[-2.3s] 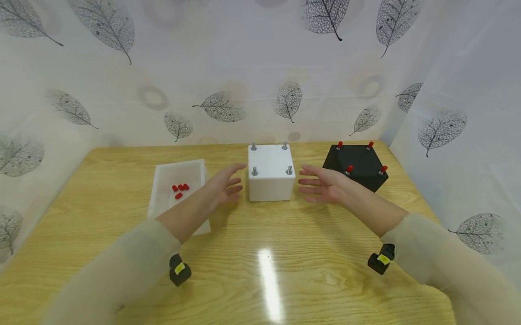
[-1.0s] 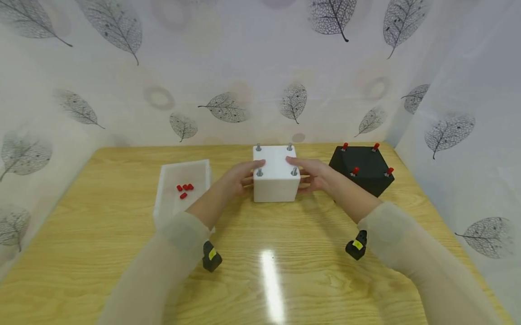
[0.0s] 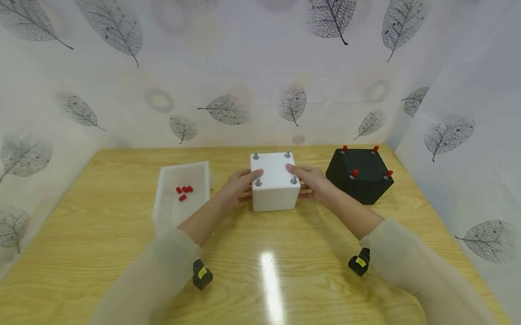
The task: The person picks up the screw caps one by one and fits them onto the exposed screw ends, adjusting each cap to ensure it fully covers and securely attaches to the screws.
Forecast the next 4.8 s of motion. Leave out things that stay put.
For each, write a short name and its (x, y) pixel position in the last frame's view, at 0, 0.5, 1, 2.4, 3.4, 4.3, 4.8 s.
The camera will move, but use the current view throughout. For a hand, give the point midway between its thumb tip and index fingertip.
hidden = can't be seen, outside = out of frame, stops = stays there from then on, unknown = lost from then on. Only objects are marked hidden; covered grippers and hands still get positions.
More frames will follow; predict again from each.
white box with four screws: (274, 181) (275, 188) (274, 193) (276, 214) (278, 228) stops
left hand: (257, 171) (255, 178) (254, 183) (253, 203) (255, 217) stops
right hand: (289, 168) (289, 175) (290, 180) (293, 201) (296, 216) (300, 239) (291, 245)

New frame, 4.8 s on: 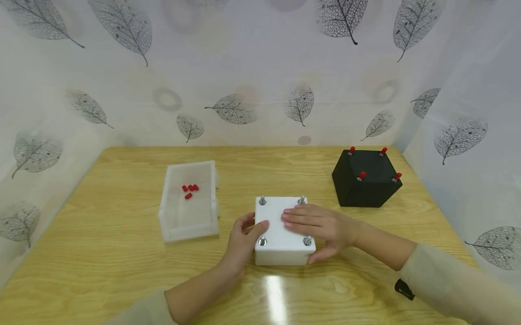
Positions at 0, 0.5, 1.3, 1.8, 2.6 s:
left hand: (261, 219) (260, 219) (261, 218) (257, 214) (233, 202)

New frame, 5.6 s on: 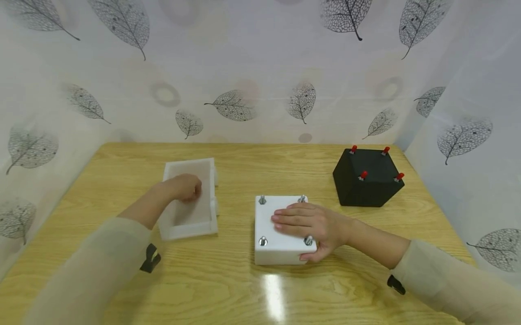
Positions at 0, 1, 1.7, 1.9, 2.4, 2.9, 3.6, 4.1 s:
red screw cap: hidden (202, 189) (206, 187) (208, 184) (221, 181) (238, 178) (258, 181) (274, 184)
left hand: (193, 198) (202, 188) (206, 186) (207, 183) (221, 180) (237, 177) (259, 179) (276, 183)

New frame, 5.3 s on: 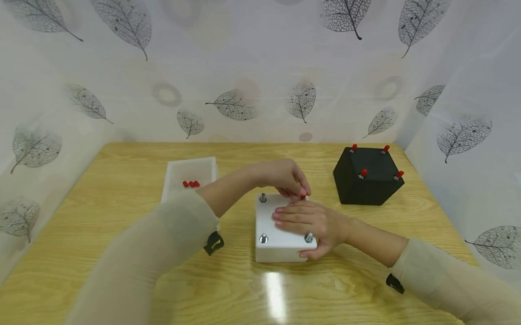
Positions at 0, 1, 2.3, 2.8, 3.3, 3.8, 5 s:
left hand: (305, 196) (293, 186) (242, 167) (222, 169) (205, 173) (200, 180) (191, 182)

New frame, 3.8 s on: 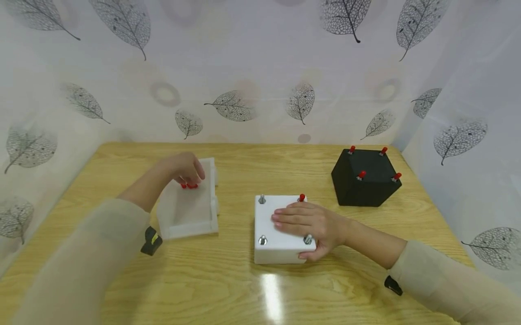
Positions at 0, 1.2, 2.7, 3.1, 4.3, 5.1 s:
red screw cap: (195, 185) hidden (198, 195) (199, 196) (205, 183) (235, 195)
left hand: (198, 181) (189, 183) (196, 196) (198, 195) (203, 183) (232, 194)

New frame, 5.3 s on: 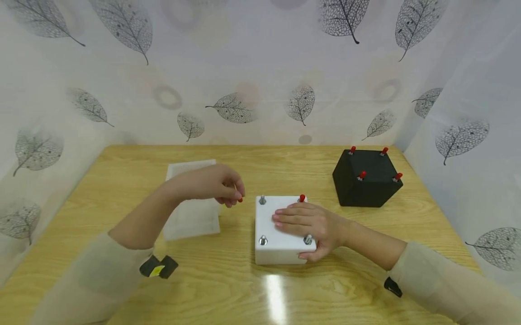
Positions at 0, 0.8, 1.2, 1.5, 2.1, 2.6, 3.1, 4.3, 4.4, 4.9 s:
red screw cap: (240, 200) (274, 217) hidden hidden hidden hidden hidden (309, 237) stops
left hand: (239, 199) (273, 215) (296, 227) (305, 231) (309, 237) (302, 240) (304, 237) (279, 194) (275, 193) (256, 190)

